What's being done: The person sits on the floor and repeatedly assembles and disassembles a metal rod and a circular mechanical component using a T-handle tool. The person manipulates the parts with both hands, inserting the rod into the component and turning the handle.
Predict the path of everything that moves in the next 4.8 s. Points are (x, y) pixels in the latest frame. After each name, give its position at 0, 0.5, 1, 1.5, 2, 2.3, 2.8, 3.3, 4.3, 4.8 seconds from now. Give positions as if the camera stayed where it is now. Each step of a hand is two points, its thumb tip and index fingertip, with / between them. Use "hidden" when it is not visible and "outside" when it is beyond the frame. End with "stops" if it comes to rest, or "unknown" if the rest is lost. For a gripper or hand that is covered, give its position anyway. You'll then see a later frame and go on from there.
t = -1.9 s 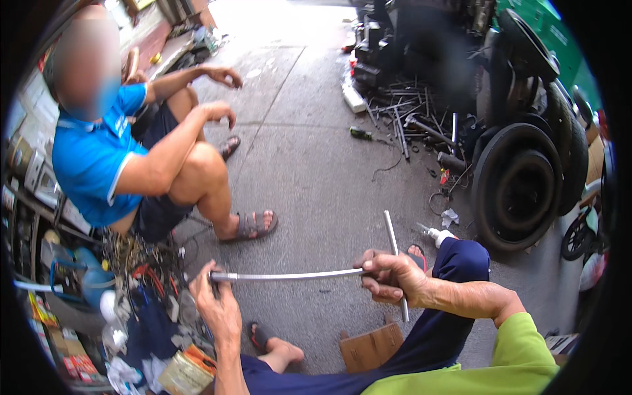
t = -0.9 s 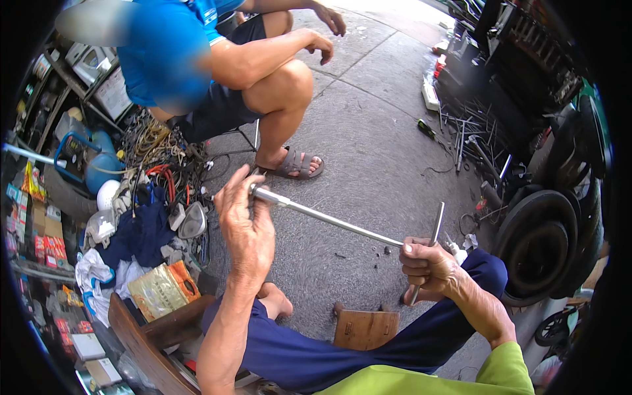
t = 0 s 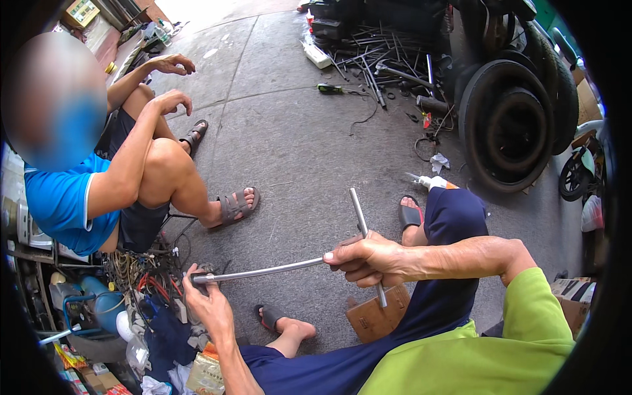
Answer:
T-handle socket wrench: (288, 267) (289, 267) (297, 269) (288, 265) (281, 280) (282, 281) (288, 279) (288, 267) (279, 268) (310, 235)
round black horn with bracket: (200, 279) (202, 279) (221, 284) (208, 281) (200, 284) (197, 281) (218, 274) (215, 284) (209, 291) (213, 285)
small silver spanner: hidden hidden hidden hidden hidden hidden (196, 283) (186, 291) hidden hidden
left hand: (206, 276)/(198, 268) (207, 278)/(198, 268) (221, 281)/(219, 271) (211, 278)/(204, 268) (202, 282)/(199, 277) (198, 283)/(193, 273) (207, 278)/(204, 267) (194, 281)/(198, 274) (192, 284)/(198, 284) (199, 283)/(205, 286)
right hand: (326, 256)/(344, 264) (327, 256)/(335, 267) (323, 260)/(340, 261) (330, 262)/(336, 241) (331, 285)/(341, 266) (333, 286)/(343, 268) (342, 290)/(347, 278) (349, 274)/(344, 263) (328, 263)/(344, 265) (337, 234)/(342, 241)

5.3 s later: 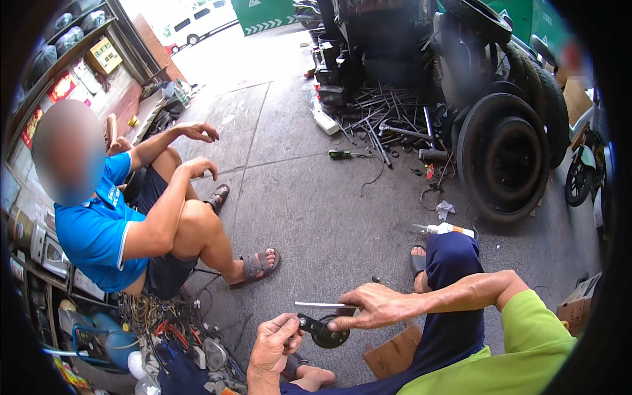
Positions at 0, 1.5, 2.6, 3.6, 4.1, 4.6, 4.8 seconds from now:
T-handle socket wrench: (329, 305) (315, 317) (314, 285) (319, 285) (323, 295) stops
round black horn with bracket: (328, 331) (329, 344) (330, 323) (331, 323) (332, 327) (327, 325) (328, 325)
small silver spanner: hidden (271, 319) (309, 313) (315, 341) (317, 353) hidden hidden
left hand: (295, 319)/(302, 323) (262, 303)/(262, 294) (311, 325)/(305, 308) (328, 342)/(319, 324) (334, 339)/(320, 327) (330, 331)/(323, 314) (325, 328)/(324, 314)
right hand: (331, 327)/(349, 315) (330, 340)/(323, 335) (343, 334)/(324, 304) (344, 335)/(325, 303) (343, 338)/(328, 312) (338, 334)/(331, 312) (335, 336)/(333, 313)

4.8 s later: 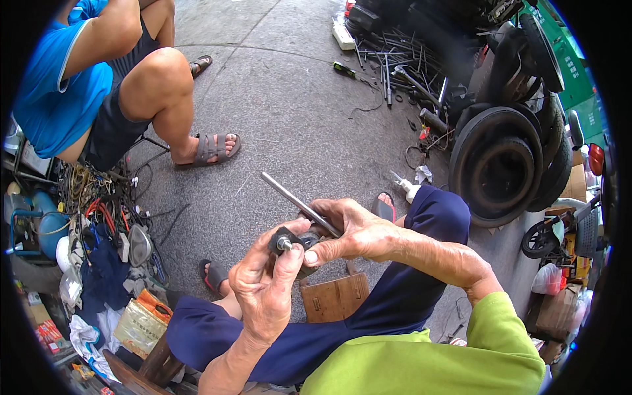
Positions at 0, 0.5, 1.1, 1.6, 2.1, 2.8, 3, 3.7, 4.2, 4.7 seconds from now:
T-handle socket wrench: (301, 205) (323, 196) (335, 166) (324, 175) (299, 170) (290, 170) (292, 171) (279, 206) (274, 193) (266, 191)
round black horn with bracket: (296, 244) (231, 239) (187, 201) (210, 206) (162, 209) (135, 220) (137, 217) (150, 220) (141, 224) (146, 226)
left hand: (298, 248)/(298, 226) (240, 236)/(227, 210) (179, 186)/(185, 181) (219, 202)/(207, 179) (168, 203)/(163, 190) (139, 216)/(123, 200) (143, 217)/(125, 199) (157, 218)/(148, 205) (147, 224)/(132, 204) (153, 221)/(143, 208)
right hand: (305, 262)/(299, 229) (310, 220)/(324, 233) (340, 170)/(338, 190) (346, 177)/(341, 192) (375, 156)/(357, 166) (431, 138)/(407, 157) (431, 137)/(407, 157) (412, 208)/(395, 188) (392, 157)/(385, 181) (388, 143)/(365, 176)

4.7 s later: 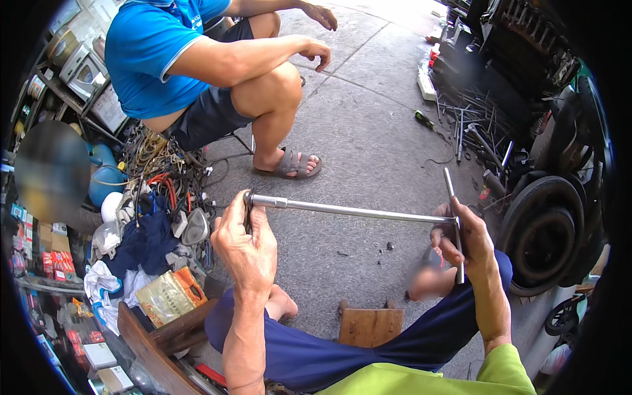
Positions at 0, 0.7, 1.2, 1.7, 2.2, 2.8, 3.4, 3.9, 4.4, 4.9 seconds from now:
T-handle socket wrench: (357, 212) (470, 198) (421, 164) (386, 174) (376, 189) (389, 191) (417, 200) (390, 205) (407, 197) (412, 207)
round black horn with bracket: (248, 209) hidden hidden hidden (253, 217) (261, 226) (285, 238) (288, 242) (301, 245) (292, 244)
left hand: (257, 208)/(250, 194) (256, 202)/(245, 183) (274, 199)/(261, 195) (275, 194)/(263, 194) (261, 202)/(256, 199) (258, 205)/(263, 207) (284, 215)/(290, 217) (288, 221)/(293, 222) (300, 224)/(303, 226) (289, 227)/(295, 230)
right hand: (461, 196)/(438, 219) (450, 238)/(436, 250) (421, 163)/(423, 153) (430, 177)/(438, 158) (452, 172)/(419, 175) (470, 162)/(426, 182) (498, 163)/(455, 204) (474, 163)/(447, 167) (508, 162)/(460, 159) (519, 169)/(464, 192)

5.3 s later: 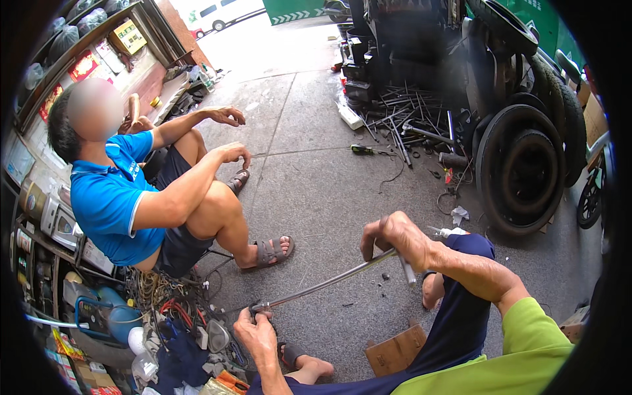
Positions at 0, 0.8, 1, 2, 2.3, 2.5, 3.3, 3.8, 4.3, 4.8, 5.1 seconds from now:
T-handle socket wrench: (329, 281) (317, 298) (315, 302) (307, 301) (314, 303) (323, 291) (343, 265) (320, 258) (314, 259) (317, 272) (325, 256)
round black horn with bracket: (259, 315) (236, 314) (230, 315) (223, 317) (228, 321) (255, 330) (278, 335) (269, 331) (240, 340) (254, 332) (278, 339)
left hand: (260, 316)/(265, 315) (246, 317)/(238, 316) (239, 318)/(232, 316) (231, 317)/(225, 314) (237, 319)/(237, 316) (254, 321)/(254, 312) (265, 309)/(271, 313) (249, 314)/(251, 314) (241, 326)/(231, 321) (236, 316)/(237, 308) (257, 313)/(264, 311)
right hand: (384, 218)/(371, 257) (365, 301)/(346, 290) (361, 305)/(344, 295) (360, 301)/(340, 290) (360, 302)/(343, 292) (367, 285)/(354, 276) (387, 185)/(382, 213) (374, 196)/(375, 203) (405, 182)/(374, 177) (393, 237)/(375, 235) (373, 206)/(390, 200)

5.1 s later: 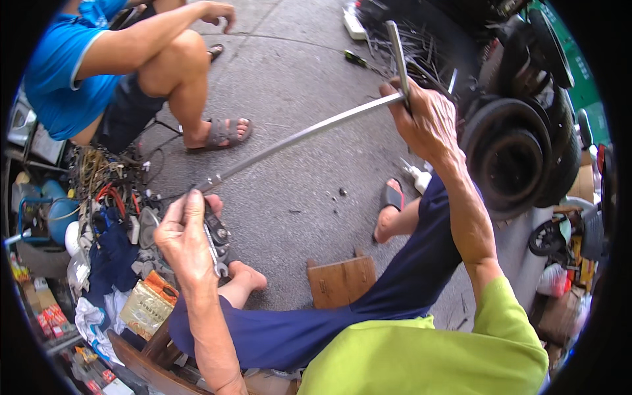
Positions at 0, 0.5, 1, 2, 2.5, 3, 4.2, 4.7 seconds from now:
T-handle socket wrench: (301, 135) (318, 120) (343, 110) (354, 124) (370, 114) (352, 111) (332, 116) (332, 121)
round black horn with bracket: (216, 235) (231, 227) (275, 209) (289, 227) (285, 212) (255, 185) (225, 176) (225, 176)
small silver spanner: (212, 251) (225, 237) (273, 217) (280, 230) (284, 241) hidden hidden hidden
left hand: (195, 192)/(205, 193) (206, 180)/(216, 185) (255, 167)/(261, 170) (272, 187)/(283, 192) (274, 186)/(281, 179) (246, 167)/(252, 161) (231, 166)/(235, 161) (231, 166)/(235, 161)
right hand: (383, 93)/(400, 98) (390, 90)/(390, 69) (427, 63)/(409, 67) (387, 88)/(374, 91) (394, 74)/(386, 102) (388, 91)/(383, 99) (376, 93)/(376, 101) (383, 89)/(389, 115)

